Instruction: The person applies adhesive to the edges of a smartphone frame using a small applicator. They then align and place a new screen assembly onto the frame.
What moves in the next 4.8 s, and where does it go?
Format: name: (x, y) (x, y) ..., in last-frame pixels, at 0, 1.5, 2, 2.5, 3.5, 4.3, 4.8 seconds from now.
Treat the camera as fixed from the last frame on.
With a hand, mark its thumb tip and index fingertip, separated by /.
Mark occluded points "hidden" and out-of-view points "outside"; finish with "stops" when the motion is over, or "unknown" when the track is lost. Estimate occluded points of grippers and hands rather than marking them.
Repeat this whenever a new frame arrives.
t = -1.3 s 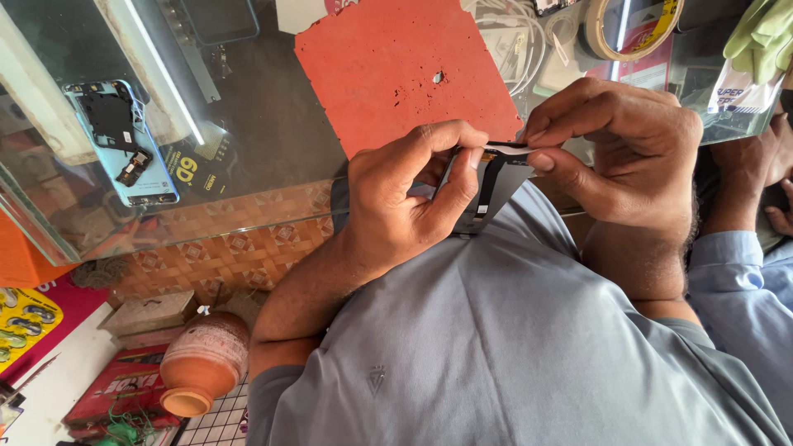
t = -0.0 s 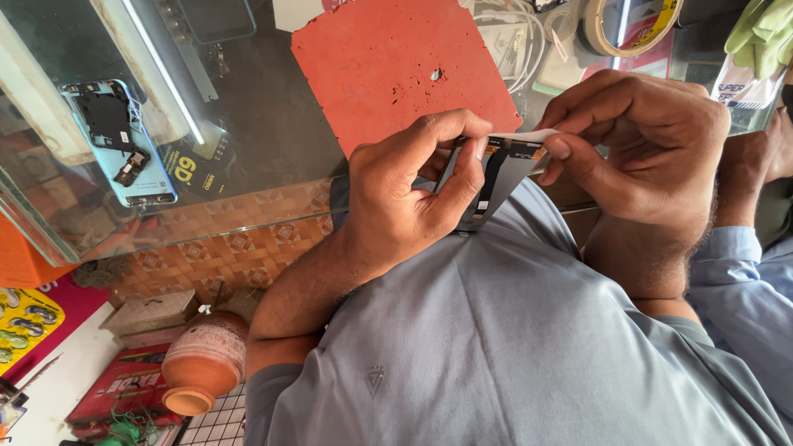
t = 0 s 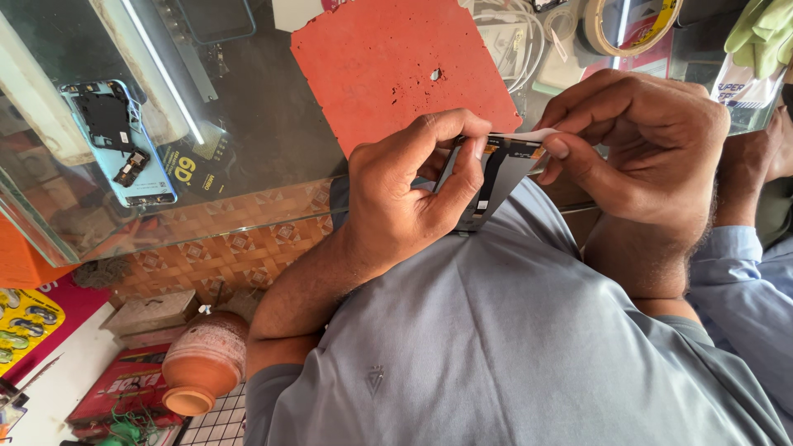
phone screen assembly with flex cable: (494, 181) (493, 185) (486, 184) (488, 181) (492, 187) (489, 191) (491, 198)
white tape strip: (523, 136) (506, 142) (501, 150) (498, 145) (504, 171) (500, 190) (501, 193)
left hand: (478, 142)/(479, 127) (477, 142)/(485, 129) (475, 142)/(487, 129) (474, 155)/(478, 108) (500, 179)/(487, 157) (494, 196)/(486, 175) (486, 200)/(493, 174)
right hand: (555, 128)/(563, 125) (516, 164)/(533, 135) (506, 148)/(523, 141) (510, 144)/(510, 139) (523, 185)/(537, 155) (540, 174)/(544, 178) (547, 167)/(543, 171)

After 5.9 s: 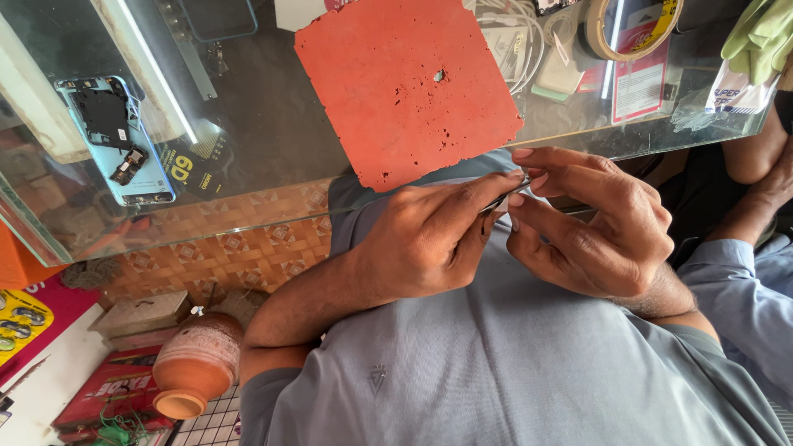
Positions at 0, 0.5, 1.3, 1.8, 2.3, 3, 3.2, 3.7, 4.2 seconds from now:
phone screen assembly with flex cable: (502, 198) (507, 196) (514, 205) (511, 202) (513, 205) (517, 205) (522, 205) (512, 200) (515, 200)
white tape strip: (511, 197) (515, 195) hidden hidden hidden hidden (528, 204) (516, 200) (519, 200)
left hand: (483, 209)/(511, 174) (496, 208)/(513, 176) (507, 212)/(521, 184) (504, 209)/(518, 183) (504, 212)/(520, 185) (508, 214)/(525, 181) (511, 209)/(529, 186) (499, 205)/(519, 179) (499, 205)/(521, 177)
right hand: (517, 192)/(517, 195) (511, 196)/(510, 203) (520, 199)/(527, 201) (513, 193)/(532, 208) (525, 196)/(530, 197) (526, 196)/(536, 198) (545, 196)/(554, 189) (520, 194)/(528, 209) (531, 195)/(536, 192)

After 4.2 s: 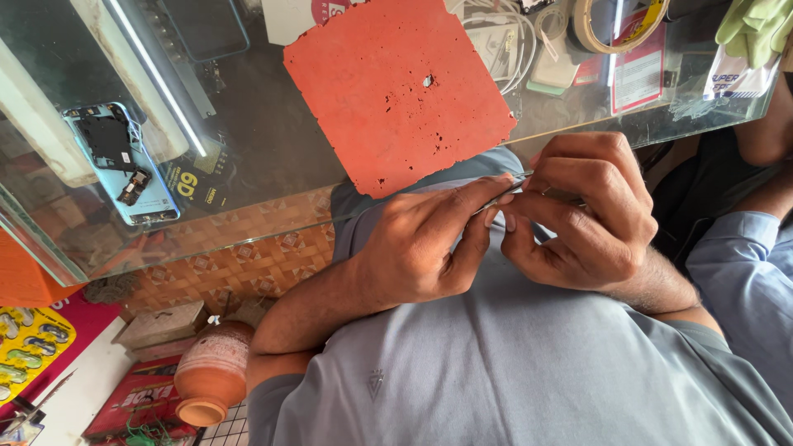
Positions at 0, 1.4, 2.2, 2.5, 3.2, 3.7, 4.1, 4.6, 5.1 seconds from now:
phone screen assembly with flex cable: (499, 198) (480, 200) (468, 197) (463, 192) (493, 210) (466, 180) (457, 168) (468, 156) (464, 168)
white tape strip: (503, 198) (486, 202) hidden hidden hidden (474, 148) (464, 123) (491, 112) (492, 127)
left hand: (485, 204)/(503, 175) (484, 207)/(483, 192) (487, 243)/(485, 223) (493, 248)/(489, 223) (486, 219)/(487, 201) (448, 153)/(454, 130) (444, 143)/(439, 157) (447, 147)/(438, 177) (459, 130)/(447, 147)
right hand: (516, 193)/(518, 190) (512, 196)/(518, 189) (518, 229)/(529, 219) (525, 233)/(534, 219) (528, 205)/(523, 198) (513, 141)/(500, 137) (488, 130)/(491, 116) (485, 126)/(477, 96) (483, 143)/(479, 113)

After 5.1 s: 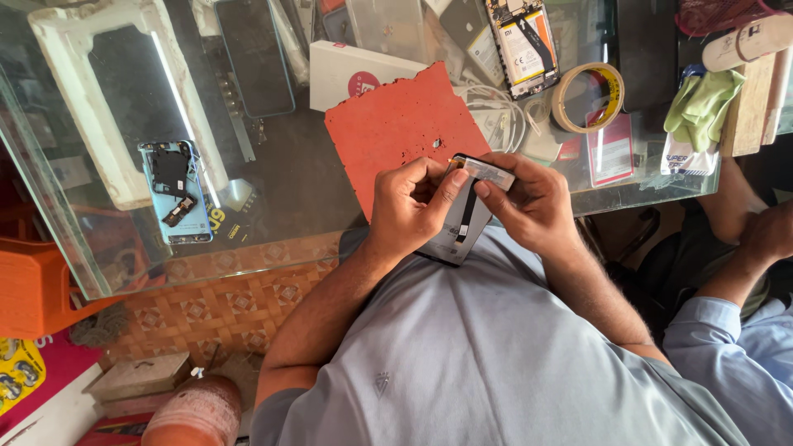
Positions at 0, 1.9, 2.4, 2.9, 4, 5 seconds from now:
phone screen assembly with flex cable: (465, 213) (609, 96) stops
yellow glue tube: hidden hidden hidden (502, 91) (458, 151) (463, 158)
left hand: (462, 173)/(452, 187) (406, 137)/(408, 131) (398, 140)/(402, 134) (407, 131)/(447, 127) (459, 149)/(457, 166) (445, 172)/(437, 171)
right hand: (481, 187)/(478, 164) outside (770, 5)/outside (521, 147)/(508, 133) (461, 157)/(469, 138) (466, 170)/(466, 152)

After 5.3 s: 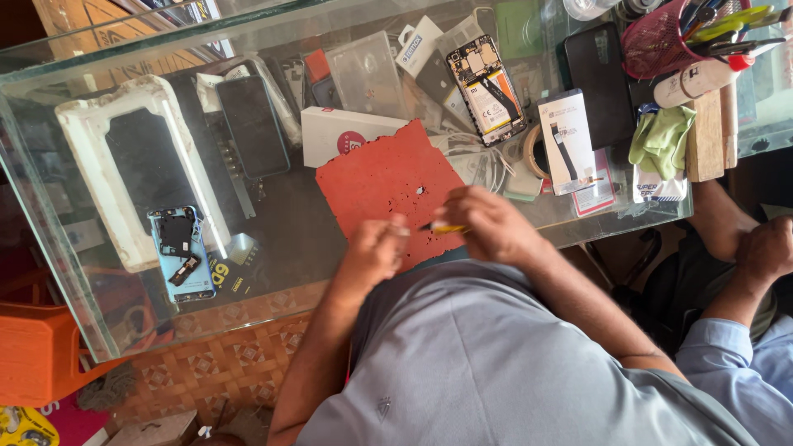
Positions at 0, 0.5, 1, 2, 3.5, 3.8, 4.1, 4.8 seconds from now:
yellow glue tube: (451, 228) (505, 154) (475, 117) (435, 201) (446, 148) (433, 150) (422, 150) (425, 145)
smartphone frame with orange battery: (486, 90) (490, 90) (488, 87) (428, 181) (392, 199) stops
red work mat: (395, 196) (395, 196) (416, 201) (406, 194) stops
left hand: (396, 218)/(390, 251) (342, 214)/(300, 198) (401, 220)/(357, 187) (414, 180)/(387, 141) (387, 174)/(381, 162) (385, 169)/(378, 150) (389, 170)/(379, 149) (389, 171)/(368, 149)
right hand: (472, 218)/(461, 214) (511, 163)/(517, 150) (482, 127)/(490, 109) (432, 211)/(433, 195) (440, 152)/(450, 140) (430, 154)/(432, 141) (419, 155)/(425, 143) (419, 150)/(423, 142)

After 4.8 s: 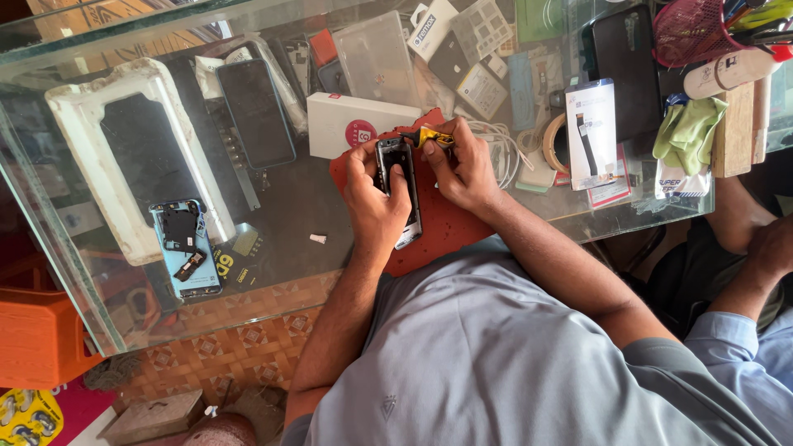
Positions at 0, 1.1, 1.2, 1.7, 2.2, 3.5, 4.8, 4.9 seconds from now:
yellow glue tube: (435, 138) (425, 144) (424, 142) (417, 144) (414, 146) (431, 139) (429, 130) (427, 129)
left hand: (396, 166)/(375, 141) (401, 160)/(387, 133) (401, 160)/(393, 136) (402, 161)/(383, 131) (401, 161)/(383, 131) (400, 161)/(382, 133) (411, 159)/(386, 117) (408, 159)/(385, 117)
right hand: (429, 143)/(433, 135) (424, 150)/(430, 142) (423, 149)/(430, 141) (422, 150)/(426, 142) (412, 150)/(425, 146) (454, 160)/(443, 138) (431, 138)/(441, 130) (430, 137)/(436, 125)

